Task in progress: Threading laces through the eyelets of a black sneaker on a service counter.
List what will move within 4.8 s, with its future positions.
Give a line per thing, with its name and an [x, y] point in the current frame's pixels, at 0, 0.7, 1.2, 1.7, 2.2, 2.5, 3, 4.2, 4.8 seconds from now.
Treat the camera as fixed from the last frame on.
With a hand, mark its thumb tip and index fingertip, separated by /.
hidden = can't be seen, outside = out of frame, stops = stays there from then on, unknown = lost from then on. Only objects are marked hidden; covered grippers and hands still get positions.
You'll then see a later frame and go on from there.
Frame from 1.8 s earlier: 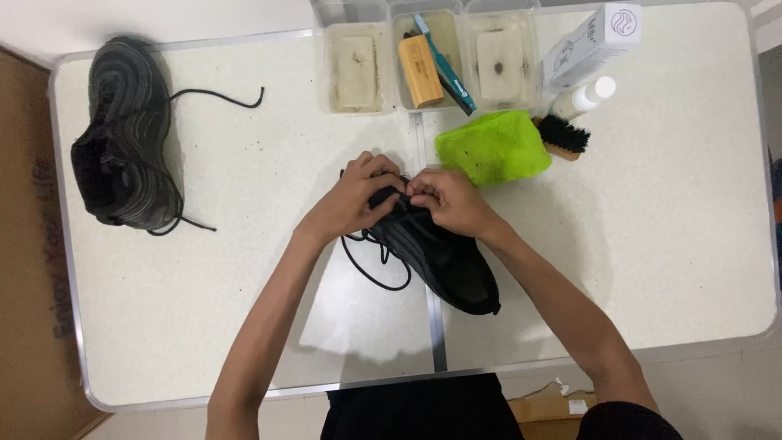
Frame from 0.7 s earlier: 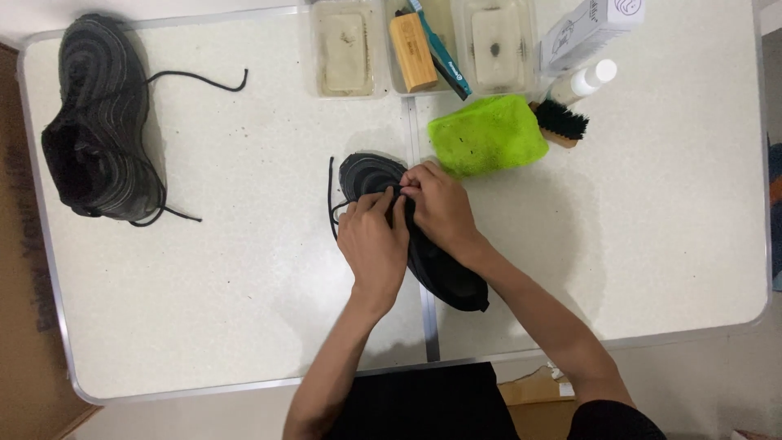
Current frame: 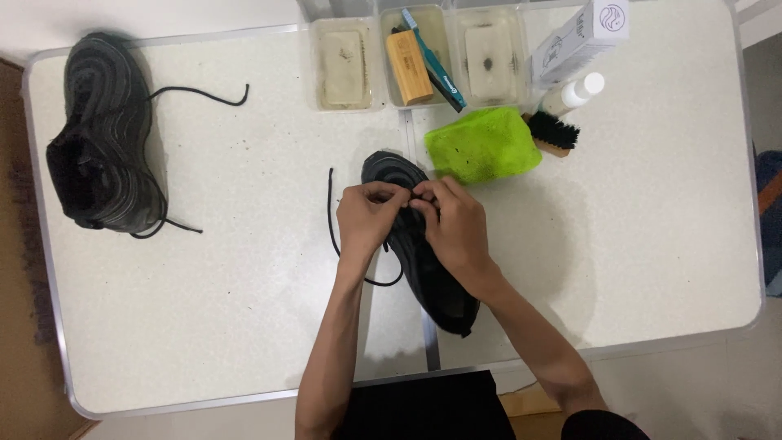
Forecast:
black sneaker: [418, 249] [425, 246] [422, 245] [428, 241] [429, 248] [426, 240] [430, 266] [430, 266] [431, 240]
black shoelace: [335, 242] [337, 242] [338, 245] [390, 269] [380, 277] [364, 226] [379, 292] [389, 243] [479, 184]
left hand: [410, 193]/[407, 193] [414, 194]/[410, 192] [416, 189]/[412, 187] [396, 191]/[394, 188] [412, 184]/[411, 182] [333, 128]/[365, 122] [429, 203]/[413, 203] [412, 200]/[408, 184] [436, 272]/[387, 228]
right hand: [414, 199]/[417, 195] [418, 193]/[418, 185] [417, 198]/[417, 187] [430, 198]/[431, 189] [423, 195]/[429, 194] [425, 194]/[428, 185] [423, 223]/[421, 212] [411, 206]/[398, 181] [568, 109]/[553, 137]

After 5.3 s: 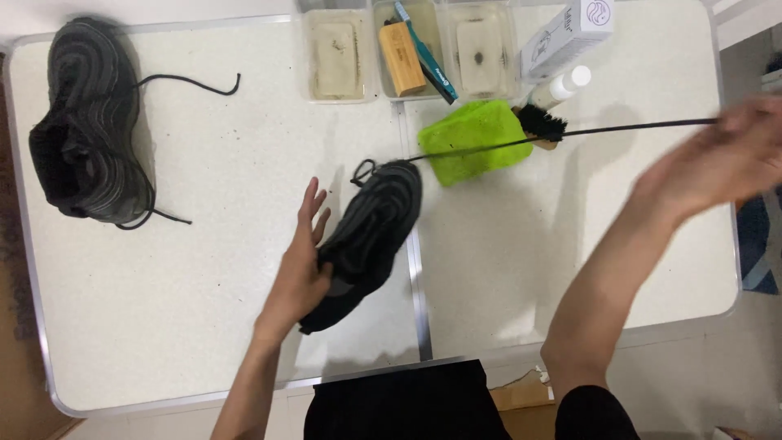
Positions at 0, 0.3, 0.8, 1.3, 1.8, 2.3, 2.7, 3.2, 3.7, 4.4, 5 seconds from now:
black sneaker: [367, 242] [350, 240] [350, 238] [365, 229] [362, 231] [344, 246] [348, 238] [341, 227] [356, 230] [358, 239] [358, 239]
black shoelace: [538, 138] [461, 171] [418, 200] [412, 176] [385, 166] [366, 151] [420, 196] [390, 154] [415, 165] [400, 167] [402, 167]
left hand: [321, 270]/[314, 184] [314, 259]/[337, 210] [335, 256]/[308, 206] [322, 261]/[336, 218] [324, 253]/[337, 217] [363, 177]/[339, 204] [361, 172]/[353, 175] [398, 220]/[395, 222] [424, 214]/[378, 150] [395, 177]/[370, 121] [428, 197]/[426, 187]
right hand: [780, 103]/[763, 121] [572, 143]/[539, 171] [359, 223]/[360, 230] [419, 176]/[414, 161] [392, 204]/[374, 201] [377, 231]/[362, 214] [445, 158]/[428, 141] [377, 186]/[398, 221] [413, 182]/[411, 186] [413, 187]/[415, 183] [430, 175]/[422, 163]

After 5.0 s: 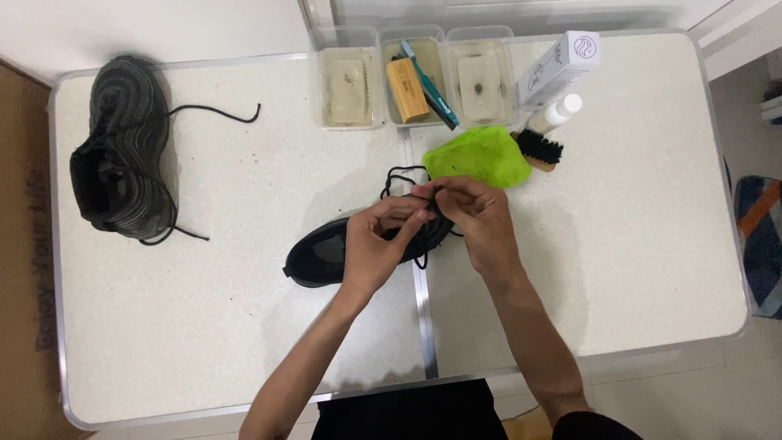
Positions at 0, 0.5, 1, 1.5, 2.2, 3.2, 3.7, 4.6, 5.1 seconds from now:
black sneaker: [360, 247] [370, 235] [342, 228] [345, 225] [347, 231] [346, 231] [334, 240] stops
black shoelace: [409, 183] [500, 212] [420, 180] [424, 180] [424, 188] [553, 227] [562, 192] [477, 165] [468, 173]
left hand: [432, 210]/[431, 201] [382, 267]/[388, 245] [371, 267]/[381, 240] [376, 250]/[380, 238] [384, 241]/[381, 237] [375, 234]/[366, 230] [366, 247]/[359, 245] [351, 211]/[349, 214] [351, 208]/[348, 212]
right hand: [435, 190]/[427, 180] [609, 148]/[618, 159] [412, 228]/[427, 229] [414, 224]/[423, 236] [471, 191]/[470, 202] outside [776, 173]/[779, 156] [400, 196]/[396, 198] [390, 213]/[386, 207]

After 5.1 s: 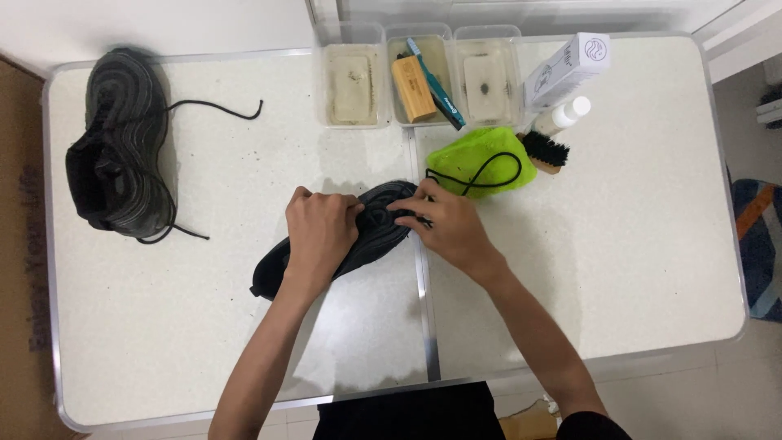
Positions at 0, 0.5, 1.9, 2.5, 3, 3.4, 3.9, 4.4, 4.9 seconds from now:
black sneaker: [342, 238] [342, 240] [331, 241] [298, 245] [353, 269] [363, 275] [401, 277] stops
black shoelace: [479, 175] [476, 176] [466, 208] [567, 192] [449, 177] [438, 183] [446, 177] [431, 192] [421, 152]
left hand: [358, 208]/[354, 212] [353, 212]/[357, 215] [373, 249]/[363, 244] [335, 258]/[329, 251] [386, 265]/[385, 260] [395, 231]/[369, 180] [383, 259]/[370, 219] [403, 206]/[369, 192] [395, 173]/[399, 179]
right hand: [399, 214]/[394, 208] [406, 217]/[407, 221] [485, 217]/[473, 209] outside/[781, 156] [480, 159]/[479, 81] [437, 137]/[428, 89] [466, 129]/[441, 90] [431, 147]/[405, 125] [440, 162]/[450, 119]

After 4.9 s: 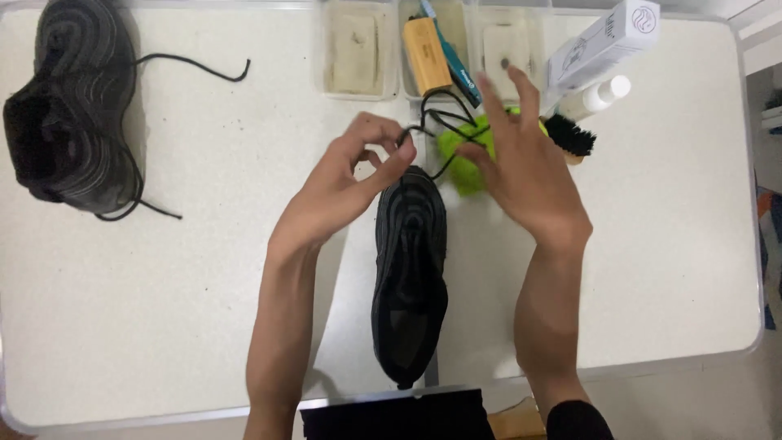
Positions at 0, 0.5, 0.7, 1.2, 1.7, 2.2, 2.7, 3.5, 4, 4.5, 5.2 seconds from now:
black sneaker: [409, 276] [409, 276] [409, 276] [409, 276] [409, 276] [409, 276] [406, 283] [428, 263] [434, 258] [441, 245] [441, 245]
black shoelace: [437, 128] [427, 148] [444, 162] [411, 161] [423, 158] [403, 141] [412, 150] [409, 153] [405, 152] [412, 138] [416, 127]
left hand: [407, 152]/[410, 160] [430, 218]/[432, 230] [399, 203]/[395, 220] [355, 166]/[358, 175] [383, 193]/[383, 205] [439, 217]/[442, 158] [402, 184]/[405, 194] [389, 197]/[401, 195] [391, 214]/[395, 204] [401, 190]/[405, 180] [416, 171]/[416, 163]
right hand: [458, 144]/[473, 91] [478, 185]/[448, 177] [586, 115]/[576, 101] [582, 128]/[567, 129] [472, 183]/[463, 182] [442, 189]/[443, 190] [437, 226]/[457, 234] [420, 212]/[430, 215] [409, 205]/[403, 202] [411, 186]/[401, 167] [426, 154]/[422, 152]

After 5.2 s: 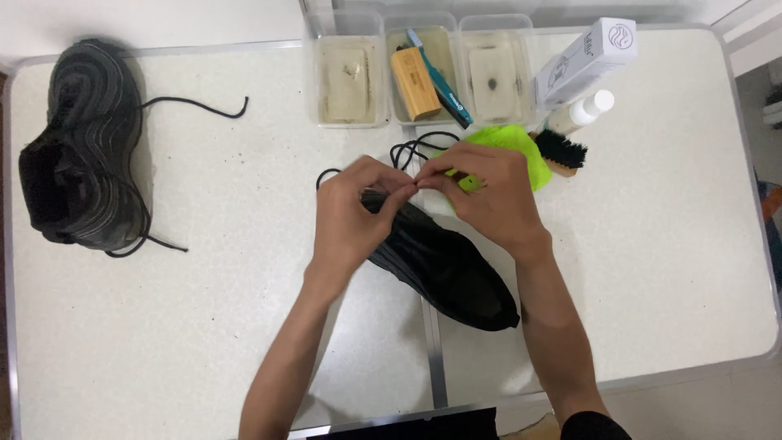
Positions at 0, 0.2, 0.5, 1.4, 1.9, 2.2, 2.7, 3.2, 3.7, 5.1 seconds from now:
black shoelace: [409, 153] [412, 153] [419, 162] [422, 164] [424, 163] [422, 162] [415, 163] [413, 163] stops
left hand: [413, 194]/[411, 186] [406, 183]/[410, 181] [420, 202]/[429, 203] [427, 227]/[433, 221] [428, 220]/[435, 221] [439, 219]/[447, 208] [431, 220]/[434, 215] [412, 211]/[409, 202] [399, 223]/[400, 221] [404, 216]/[411, 208]
right hand: [421, 178]/[416, 177] [417, 183]/[419, 178] [452, 169]/[439, 186] [439, 189]/[440, 211] [436, 206]/[441, 216] [445, 199]/[450, 214] [436, 192]/[438, 212] [422, 215]/[426, 195] [409, 224]/[413, 222] [411, 220]/[409, 215]

